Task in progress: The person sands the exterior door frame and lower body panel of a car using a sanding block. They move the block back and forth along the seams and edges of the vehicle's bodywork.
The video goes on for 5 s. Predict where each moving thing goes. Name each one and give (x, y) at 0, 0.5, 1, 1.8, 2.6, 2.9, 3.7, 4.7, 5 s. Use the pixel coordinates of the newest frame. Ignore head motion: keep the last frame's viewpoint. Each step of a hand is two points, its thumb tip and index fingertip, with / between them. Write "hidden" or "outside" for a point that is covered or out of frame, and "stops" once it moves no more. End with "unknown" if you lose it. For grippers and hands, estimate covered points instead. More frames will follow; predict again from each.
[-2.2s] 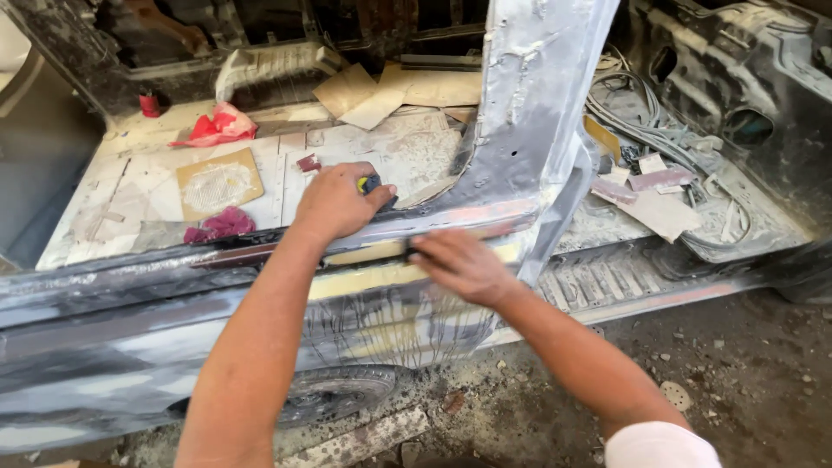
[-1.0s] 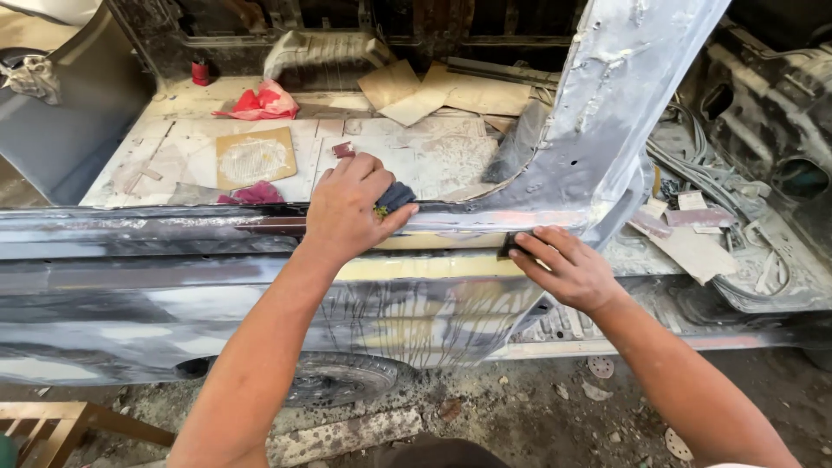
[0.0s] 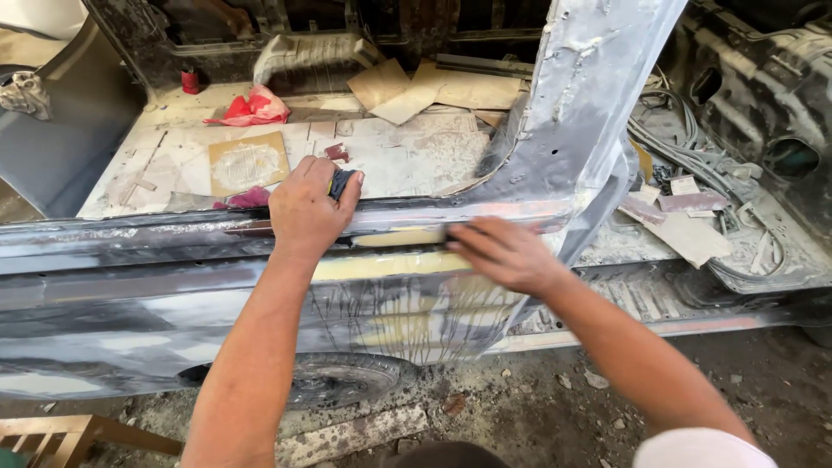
dark sanding block: (454, 235) (458, 231) (476, 229) (492, 231) (573, 219) (516, 220) (454, 232) (512, 223) (475, 229)
gray and yellow rag: (341, 185) (351, 182) (347, 184) (348, 183) (472, 183) (449, 176) (410, 174) (402, 174) (464, 192)
left hand: (359, 176)/(335, 177) (372, 175)/(346, 176) (370, 174)/(342, 177) (370, 173)/(343, 178) (496, 183)/(470, 182) (471, 173)/(445, 168) (431, 180)/(406, 169) (424, 171)/(399, 165) (479, 189)/(462, 186)
right hand: (467, 254)/(451, 239) (468, 246)/(454, 235) (490, 248)/(476, 236) (498, 248)/(487, 236) (553, 237)/(562, 219) (506, 238)/(516, 220) (446, 250)/(450, 230) (502, 222)/(508, 211) (466, 235)/(472, 220)

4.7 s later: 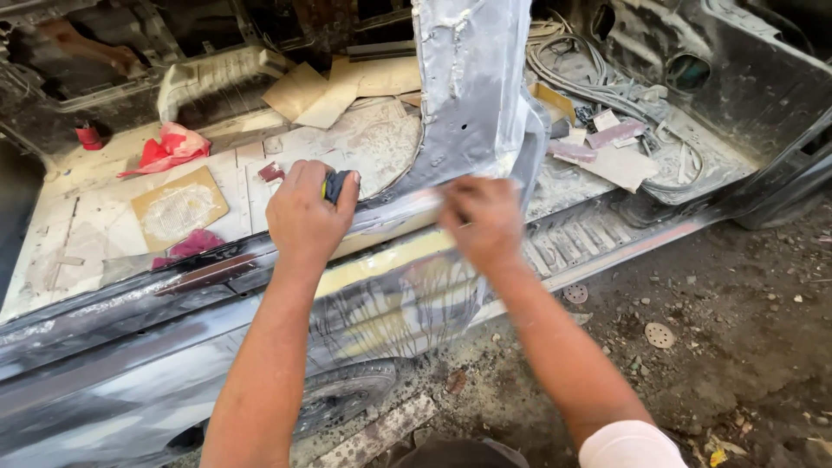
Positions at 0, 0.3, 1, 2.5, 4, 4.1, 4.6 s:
dark sanding block: (455, 205) (421, 221) (412, 218) (512, 189) (403, 246) (376, 249) (388, 238)
gray and yellow rag: (334, 187) (399, 189) (380, 189) (351, 202) (354, 209) stops
left hand: (356, 178)/(329, 178) (413, 182)/(395, 184) (396, 192)/(380, 191) (363, 195)/(343, 197) (363, 197)/(343, 203) stops
right hand: (446, 207)/(448, 196) (414, 229)/(416, 214) (418, 220)/(418, 205) (496, 194)/(500, 179) (393, 250)/(392, 234) (371, 260)/(372, 245) (386, 246)/(385, 227)

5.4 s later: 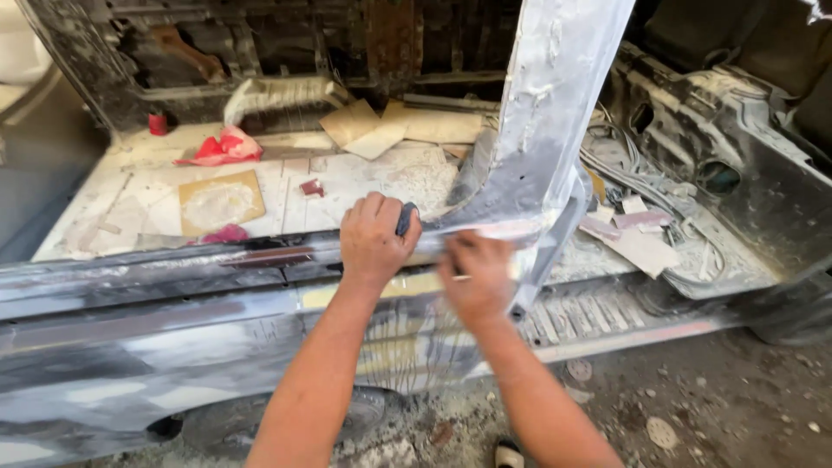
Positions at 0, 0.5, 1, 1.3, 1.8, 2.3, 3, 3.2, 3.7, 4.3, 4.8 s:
dark sanding block: (455, 257) (427, 251) (436, 247) (505, 241) (470, 260) (552, 233) (544, 231) (481, 241) (590, 238) (541, 235) (533, 228)
gray and yellow rag: (406, 218) (408, 216) (408, 220) (425, 222) (447, 224) (446, 221) (445, 224) (446, 221) (501, 211) (465, 212) (388, 221)
left hand: (415, 211)/(398, 214) (419, 213)/(407, 203) (418, 216)/(404, 213) (438, 220)/(426, 215) (459, 227)/(450, 217) (458, 223)/(448, 216) (457, 220)/(447, 212) (456, 219)/(447, 212) (544, 232)/(539, 229) (483, 242)/(480, 237) (404, 205)/(391, 207)
right hand: (443, 257)/(449, 240) (413, 263)/(415, 247) (427, 256)/(430, 238) (491, 251)/(502, 235) (463, 267)/(464, 262) (528, 238)/(548, 231) (527, 235)/(534, 220) (481, 246)/(487, 230) (582, 236)/(584, 225) (534, 236)/(546, 220) (524, 233)/(534, 219)

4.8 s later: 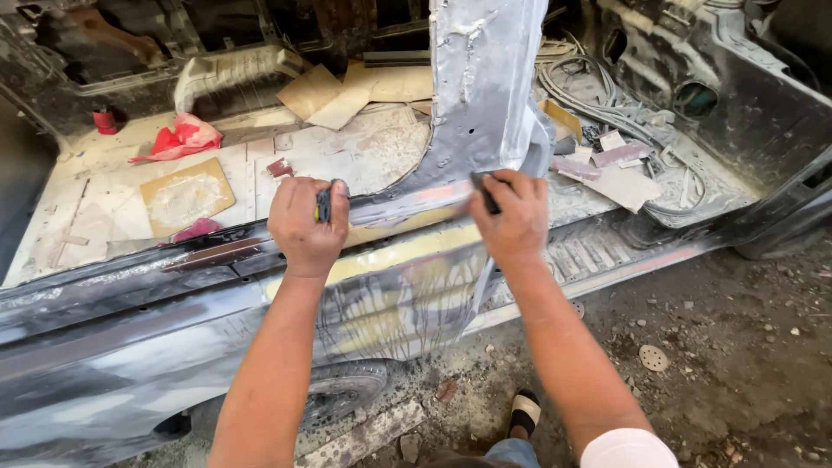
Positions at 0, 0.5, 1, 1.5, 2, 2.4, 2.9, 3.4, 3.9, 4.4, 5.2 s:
dark sanding block: (486, 191) (492, 192) (468, 201) (482, 194) (468, 197) (445, 209) (465, 206) (480, 198) (499, 193) (499, 193) (380, 226)
right hand: (478, 197)/(486, 181) (470, 200)/(478, 188) (460, 202)/(467, 188) (469, 199)/(480, 184) (458, 197)/(467, 183) (436, 216)/(440, 195) (456, 212)/(463, 193) (466, 202)/(473, 185) (474, 200)/(480, 184) (480, 197)/(488, 182) (374, 232)/(376, 213)

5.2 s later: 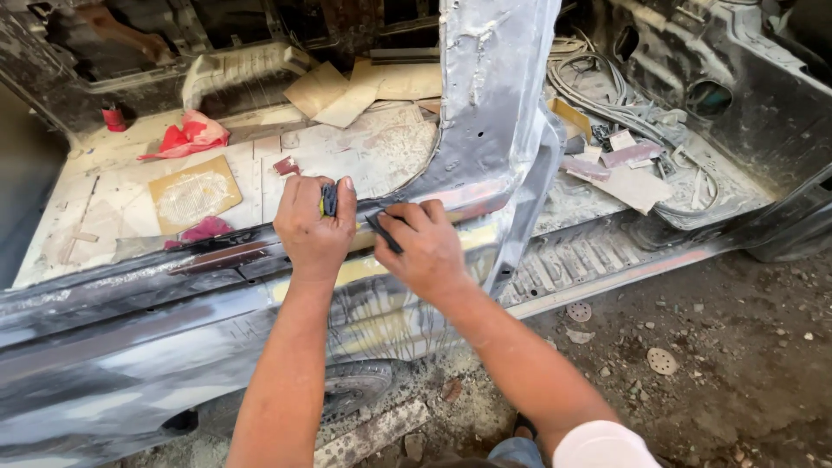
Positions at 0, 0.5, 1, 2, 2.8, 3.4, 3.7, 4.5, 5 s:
dark sanding block: (386, 231) (399, 228) (395, 231) (392, 229) (495, 176) (448, 224) (434, 219) (420, 218) (404, 221)
gray and yellow rag: (328, 200) (328, 200) (327, 201) (327, 201) (336, 228) (431, 267) (428, 267) (430, 259) (440, 271)
left hand: (346, 179)/(331, 188) (347, 179)/(332, 187) (345, 179)/(330, 189) (345, 181)/(330, 190) (358, 204)/(345, 205) (448, 244)/(432, 204) (424, 233)/(426, 225) (412, 238)/(409, 222) (399, 247)/(393, 231)
right hand: (380, 237)/(382, 218) (397, 234)/(400, 214) (392, 241)/(393, 221) (397, 237)/(402, 219) (495, 195)/(498, 180) (475, 205)/(460, 206) (458, 217)/(446, 199) (427, 257)/(442, 211) (457, 246)/(440, 231)

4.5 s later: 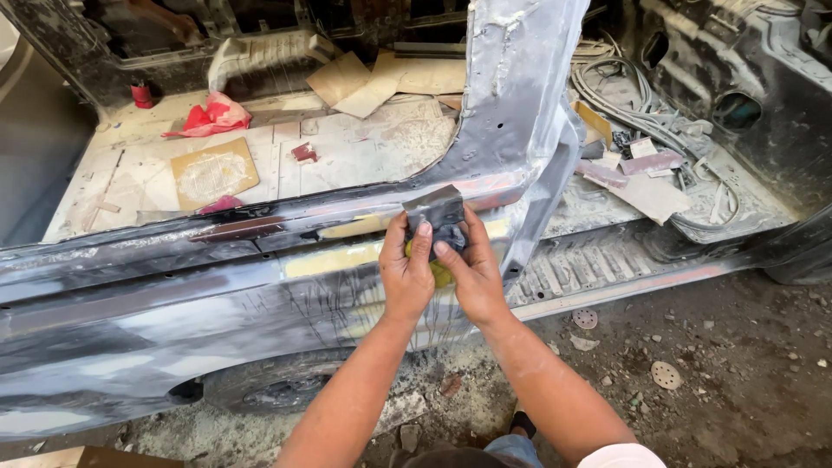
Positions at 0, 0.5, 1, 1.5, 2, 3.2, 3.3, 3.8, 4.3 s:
dark sanding block: (434, 209) (418, 211) (432, 258) (443, 249) (395, 205) (451, 215) (440, 218) (427, 212) (396, 216)
gray and yellow rag: (441, 251) (449, 265) (444, 282) (450, 275) (494, 176) (493, 186) stops
left hand: (425, 228)/(424, 213) (412, 236)/(407, 220) (438, 293)/(421, 257) (452, 284)/(435, 242) (407, 231)/(397, 201) (476, 236)/(463, 208) (468, 237)/(454, 208) (461, 221)/(440, 199) (427, 229)/(406, 208)
right hand: (438, 249)/(456, 205) (468, 241)/(453, 225) (436, 268)/(430, 237) (451, 253)/(438, 219) (479, 173)/(506, 158) (481, 180)/(497, 172) (482, 179)/(497, 173) (479, 183)/(494, 177) (475, 183)/(490, 177)

